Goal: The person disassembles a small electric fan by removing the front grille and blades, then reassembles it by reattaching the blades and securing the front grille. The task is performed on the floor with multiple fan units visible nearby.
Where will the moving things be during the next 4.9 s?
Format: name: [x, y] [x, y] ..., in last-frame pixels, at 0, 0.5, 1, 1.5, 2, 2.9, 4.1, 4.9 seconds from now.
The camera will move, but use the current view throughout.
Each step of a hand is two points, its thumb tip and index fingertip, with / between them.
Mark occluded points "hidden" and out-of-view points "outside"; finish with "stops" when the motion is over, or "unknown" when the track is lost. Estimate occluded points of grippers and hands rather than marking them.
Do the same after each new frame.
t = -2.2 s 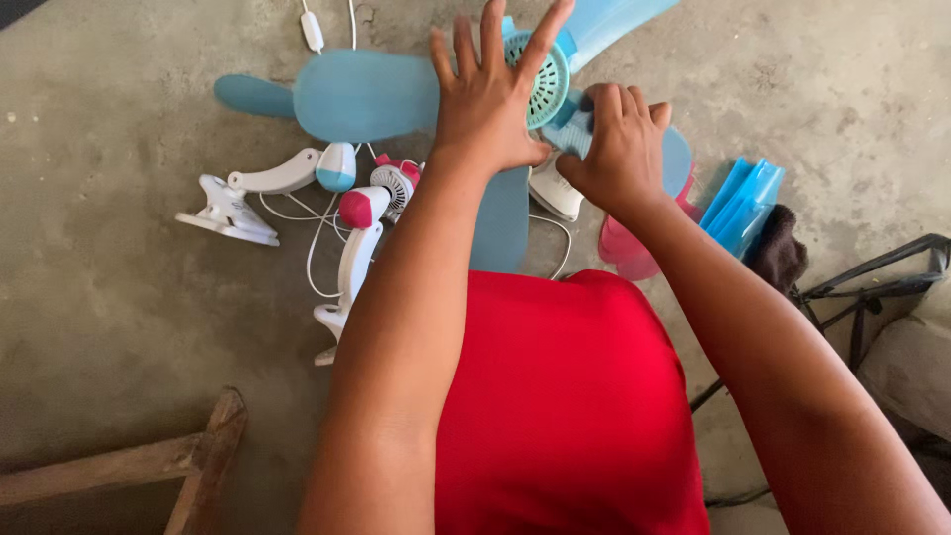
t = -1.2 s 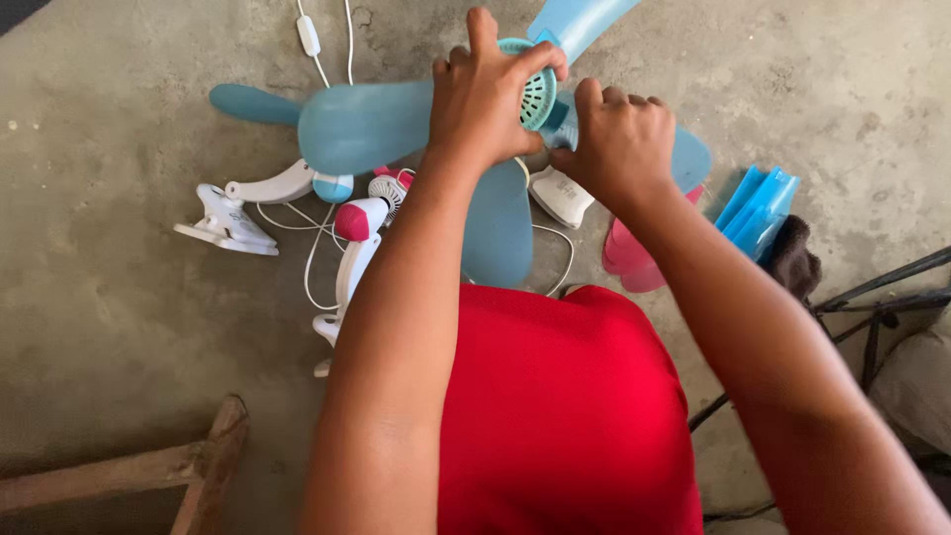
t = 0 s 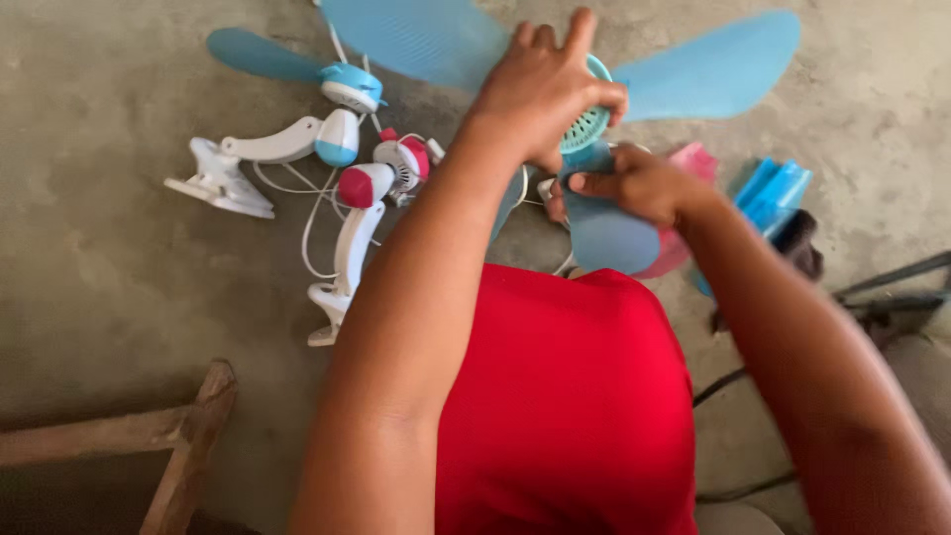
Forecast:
clip fan with mint-green hub and light blue blades: [572, 104] [571, 84] [571, 88] [560, 90] [566, 80] [564, 90] [547, 103] [536, 108]
translucent light blue fan blade: [510, 201] [501, 180] [508, 212] [499, 215] [495, 208] [504, 219] [495, 225] [508, 223]
left hand: [541, 156]/[602, 113] [552, 142]/[606, 87] [553, 148]/[609, 89] [542, 151]/[597, 90] [549, 144]/[605, 85] [548, 148]/[605, 87] [544, 165]/[589, 98] [593, 129]/[557, 29]
right hand: [570, 187]/[559, 186] [568, 163]/[564, 168] [576, 166]/[572, 182] [580, 163]/[557, 180] [576, 156]/[571, 177] [593, 148]/[599, 148] [573, 182]/[563, 203] [584, 166]/[584, 181]

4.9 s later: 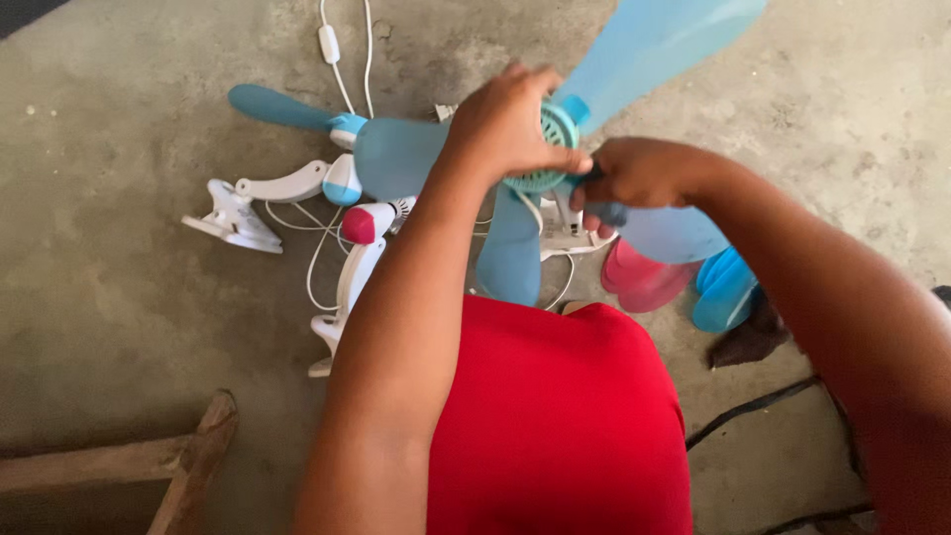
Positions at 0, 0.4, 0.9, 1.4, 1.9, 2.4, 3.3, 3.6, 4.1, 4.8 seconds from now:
clip fan with mint-green hub and light blue blades: [538, 144] [529, 146] [524, 134] [546, 146] [557, 133] [542, 141] [534, 138] [527, 135] [542, 142] [536, 143]
translucent light blue fan blade: [511, 250] [515, 254] [507, 250] hidden hidden hidden [532, 252] [516, 243] [527, 251] [511, 249]
left hand: [590, 164]/[557, 75] [603, 87]/[557, 90] [615, 75]/[552, 85] [655, 106]/[597, 106] [652, 80]/[585, 94] [638, 79]/[580, 96] [594, 35]/[553, 67] [595, 34]/[565, 42] [616, 59]/[572, 94] [609, 61]/[571, 81]
right hand: [582, 197]/[582, 212] [565, 201]/[573, 227] [559, 187]/[560, 204] [571, 214]/[575, 240] [581, 200]/[576, 220] [566, 202]/[557, 219] [611, 174]/[596, 135] [577, 191]/[592, 148] [573, 208]/[598, 161] [570, 207]/[594, 172]

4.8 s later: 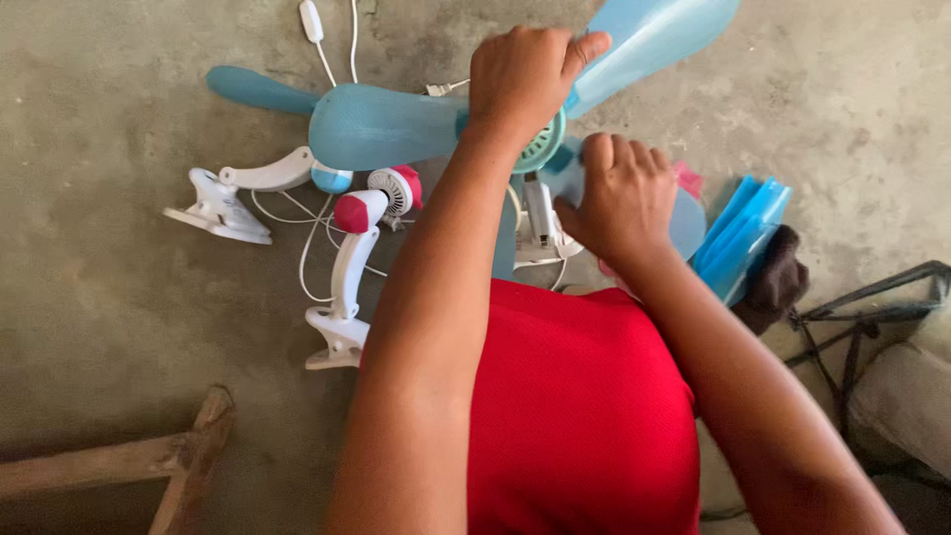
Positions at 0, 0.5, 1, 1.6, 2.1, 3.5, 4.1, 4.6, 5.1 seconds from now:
clip fan with mint-green hub and light blue blades: [529, 126] [556, 91] [526, 86] [576, 81] [492, 62] [522, 133] [525, 141] [543, 114] [549, 110]
translucent light blue fan blade: [505, 238] [550, 225] [577, 220] [611, 216] [595, 156] [615, 226] [629, 216] [640, 222] [635, 228]
left hand: [605, 36]/[565, 59] [591, 113]/[535, 26] [568, 83]/[506, 44] [615, 66]/[550, 30] [519, 31]/[462, 43] [522, 188]/[555, 144] [551, 87]/[528, 81] [603, 112]/[481, 22] [607, 115]/[517, 57]
right hand: [565, 193]/[590, 157] [616, 140]/[632, 96] [565, 166]/[589, 135] [639, 202]/[671, 201] [608, 267]/[619, 260] [562, 190]/[584, 194] [589, 186]/[601, 186] [590, 202]/[571, 207] [573, 189]/[568, 202]

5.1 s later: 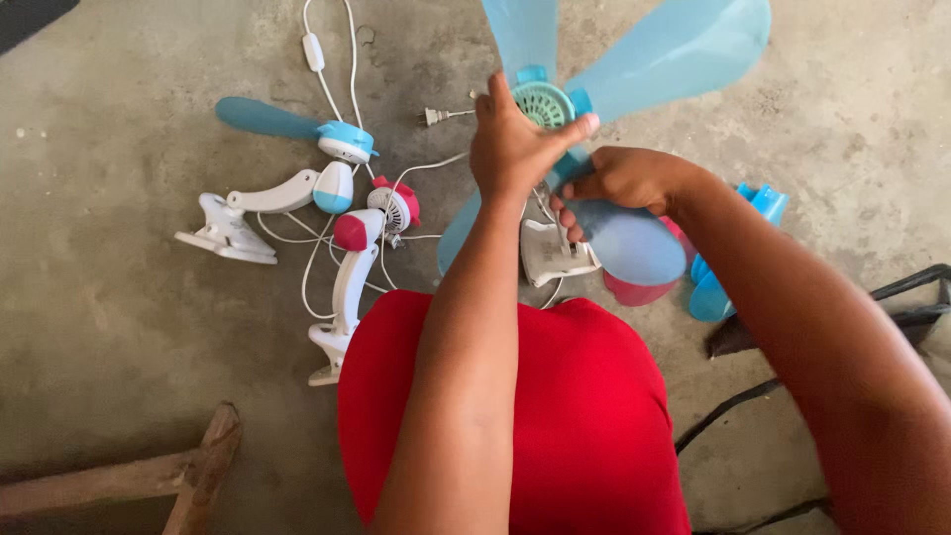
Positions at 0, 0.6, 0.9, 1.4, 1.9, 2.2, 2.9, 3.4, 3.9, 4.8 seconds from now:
clip fan with mint-green hub and light blue blades: [538, 122] [552, 82] [567, 90] [549, 85] [473, 57] [444, 65] [425, 80] [485, 74] [483, 123] [493, 120]
translucent light blue fan blade: [624, 230] [589, 224] [581, 237] [562, 229] [600, 249] [592, 232] [647, 156] stops
left hand: [592, 124]/[506, 74] [608, 106]/[533, 28] [609, 127]/[554, 27] [599, 112]/[531, 15] [531, 58]/[435, 11] [499, 41]/[394, 25] [432, 42]/[393, 70] [465, 31]/[418, 13] [530, 82]/outside [472, 37]/[438, 10]
right hand: [564, 196]/[561, 209] [557, 171]/[549, 187] [550, 177]/[541, 191] [543, 168]/[533, 182] [564, 209]/[558, 222] [588, 196]/[585, 199] [499, 142]/[495, 150] [527, 129]/[519, 125] [525, 181]/[520, 183] [528, 184]/[519, 190]

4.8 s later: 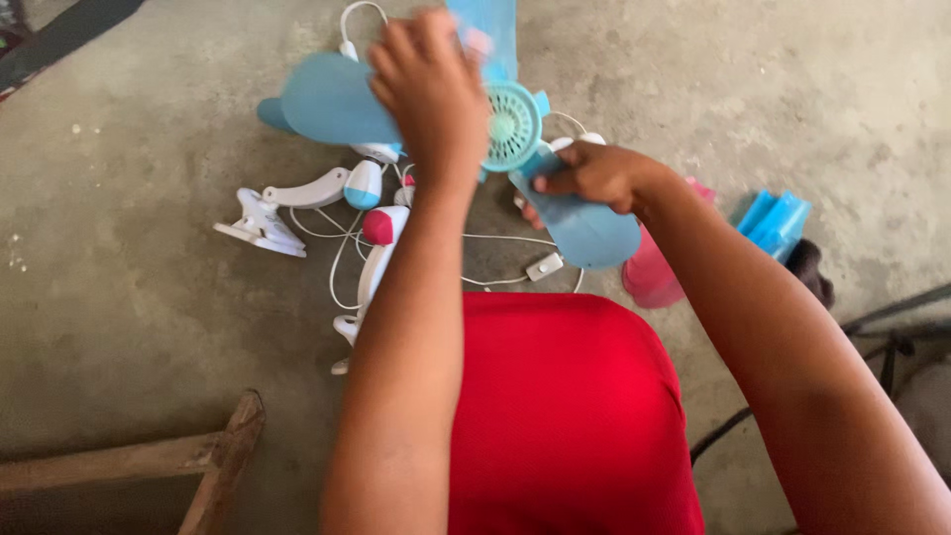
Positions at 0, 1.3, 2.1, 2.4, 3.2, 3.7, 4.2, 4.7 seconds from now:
clip fan with mint-green hub and light blue blades: [501, 126] [529, 132] [511, 156] [518, 147] [549, 92] [526, 112] [548, 106] [559, 97]
left hand: [481, 46]/[447, 20] [521, 132]/[581, 91] [535, 160]/[552, 156] [512, 167]/[549, 147] [496, 59]/[431, 72] [541, 79]/[529, 95] [566, 88]/[549, 75] [579, 71]/[566, 59]
right hand: [534, 189]/[526, 195] [548, 205]/[542, 212] [523, 211]/[526, 232] [528, 204]/[531, 218] [538, 170]/[532, 181] [540, 200]/[589, 135] [564, 189]/[604, 139] [566, 188]/[606, 160]

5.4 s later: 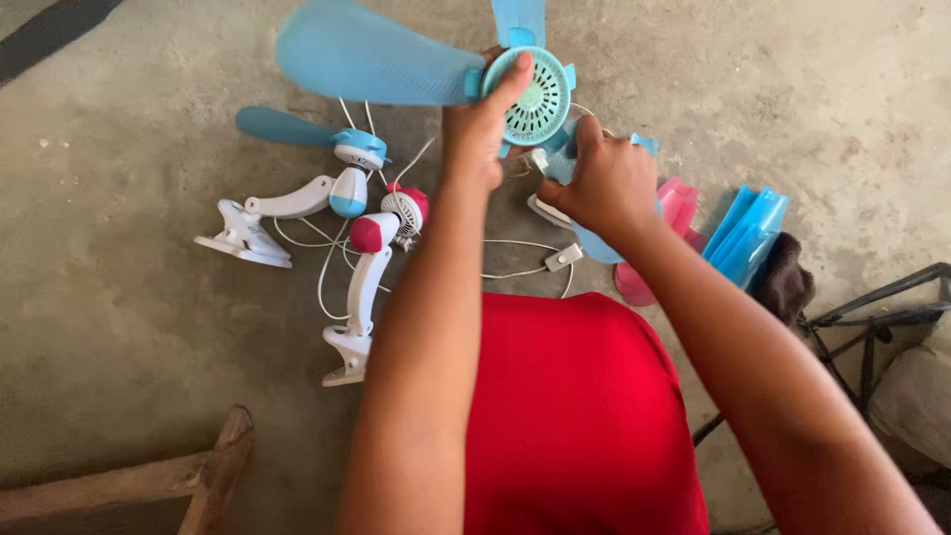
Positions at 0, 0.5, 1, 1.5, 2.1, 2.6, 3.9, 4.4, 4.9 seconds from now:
clip fan with mint-green hub and light blue blades: [526, 97] [530, 85] [505, 144] [510, 159] [517, 169] [525, 163] [536, 85] [521, 77] [517, 124]
left hand: [527, 59]/[521, 49] [521, 83]/[492, 150] [498, 191]/[539, 133] [512, 195]/[536, 158] [527, 209]/[554, 146] [520, 203]/[557, 156] [504, 105]/[481, 46] [536, 79]/[483, 77] [491, 68]/[501, 64]
right hand: [548, 181]/[588, 148] [539, 178]/[581, 152] [544, 210]/[569, 169] [530, 213]/[567, 181] [557, 217]/[576, 174] [541, 221]/[576, 193] [530, 162]/[578, 149] [526, 170]/[519, 156] [524, 203]/[505, 194]

